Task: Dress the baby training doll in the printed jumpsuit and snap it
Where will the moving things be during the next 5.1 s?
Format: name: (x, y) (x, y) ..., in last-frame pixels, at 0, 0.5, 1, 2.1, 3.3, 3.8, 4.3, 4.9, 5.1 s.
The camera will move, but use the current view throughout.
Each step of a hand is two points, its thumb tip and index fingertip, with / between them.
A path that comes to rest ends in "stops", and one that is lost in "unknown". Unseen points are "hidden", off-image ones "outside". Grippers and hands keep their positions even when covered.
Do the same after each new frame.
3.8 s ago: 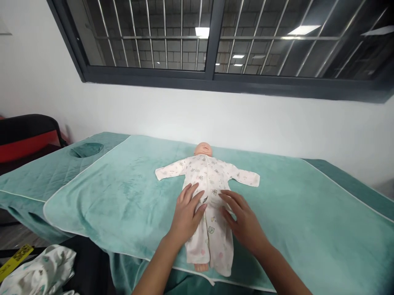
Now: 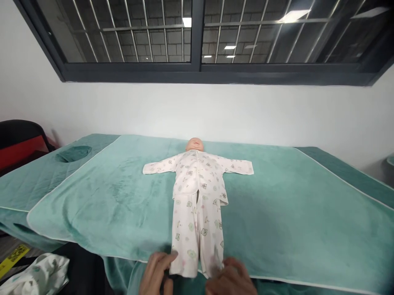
baby training doll: (197, 179) (198, 178) (200, 163) (199, 167) stops
printed long-sleeved baby top: (199, 174) (198, 171) (201, 159) (200, 158) (203, 161) stops
printed baby pants: hidden (198, 230) (202, 205) stops

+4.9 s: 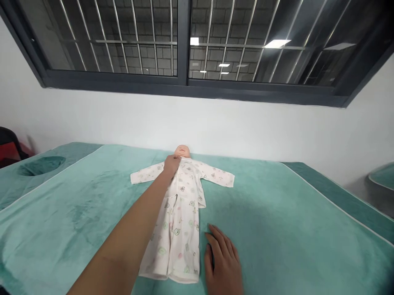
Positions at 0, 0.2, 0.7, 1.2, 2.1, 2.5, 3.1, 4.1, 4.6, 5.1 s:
left hand: (182, 157)/(181, 161) (180, 160)/(182, 159) (178, 162)/(180, 159) (180, 159)/(179, 160) (176, 158)/(179, 157) (173, 160)/(177, 158) (174, 158)/(180, 156) (176, 163)/(181, 161) stops
right hand: (208, 249)/(205, 236) (208, 248)/(205, 236) (208, 248)/(205, 236) (208, 248)/(205, 236) (208, 249)/(205, 236) (207, 243)/(205, 233) (178, 157)/(185, 162) (188, 160)/(189, 165) (179, 165)/(182, 168) (183, 163)/(184, 166)

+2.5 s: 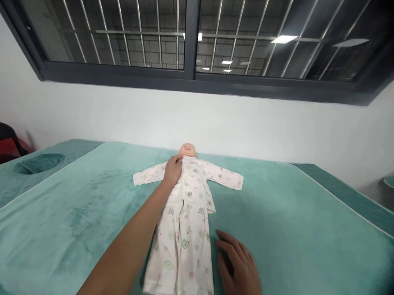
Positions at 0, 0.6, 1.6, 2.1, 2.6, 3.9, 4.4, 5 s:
printed long-sleeved baby top: (190, 182) (185, 178) stops
left hand: (178, 160)/(182, 158) (179, 158)/(185, 156) (182, 164)/(187, 162) (181, 166)/(188, 162) (180, 165)/(187, 161) (183, 171)/(187, 165) (183, 171)/(186, 163) (184, 176)/(185, 176)
right hand: (218, 254)/(214, 242) (184, 157)/(190, 163) (194, 160)/(195, 165) (185, 165)/(188, 169) (189, 164)/(190, 167) (180, 180)/(190, 179) (188, 178)/(192, 179) (186, 173)/(189, 180)

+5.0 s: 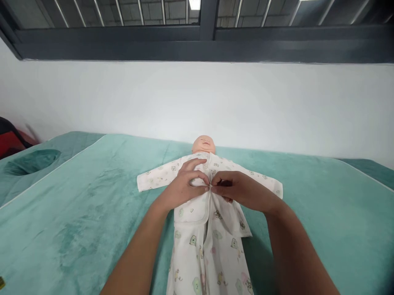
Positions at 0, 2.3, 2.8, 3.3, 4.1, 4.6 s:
white jumpsuit with teal print: hidden hidden (279, 161) (360, 245) stops
right hand: (213, 186)/(217, 195) (214, 188)/(209, 186) unknown

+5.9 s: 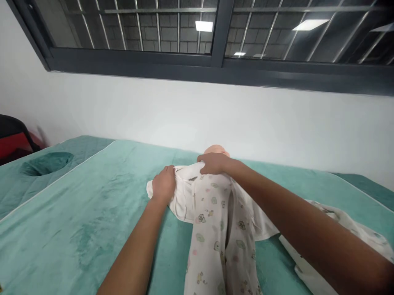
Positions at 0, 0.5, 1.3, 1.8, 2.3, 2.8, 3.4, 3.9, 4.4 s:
printed long-sleeved baby top: (197, 180) (197, 187) (232, 194) (243, 203) stops
printed baby pants: (220, 242) (220, 242) (220, 242) (220, 242) (214, 260) (215, 276) (209, 284) (213, 287) outside
left hand: (173, 170)/(174, 171) (152, 178)/(150, 170) (241, 193)/(238, 182) (239, 179)/(235, 173) (208, 199)/(196, 181) (190, 216)/(188, 212) outside/(203, 273) outside unknown
right hand: (203, 172)/(199, 164) (218, 169)/(211, 162) (258, 184)/(251, 179) (281, 180)/(277, 170) (237, 191)/(233, 180) (238, 240)/(238, 230) outside/(239, 270) outside unknown

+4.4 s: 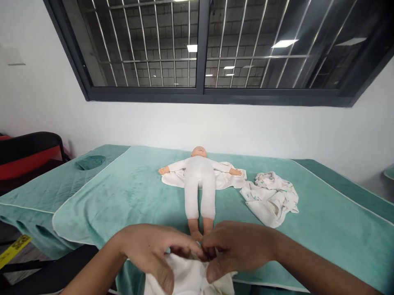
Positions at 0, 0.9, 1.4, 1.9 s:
baby training doll: (199, 176) (201, 176) (186, 149) (144, 160)
printed baby pants: (190, 276) (184, 220) stops
right hand: (209, 281)/(215, 268) (203, 156)/(206, 158) (189, 126)/(194, 134) (152, 140)/(156, 147)

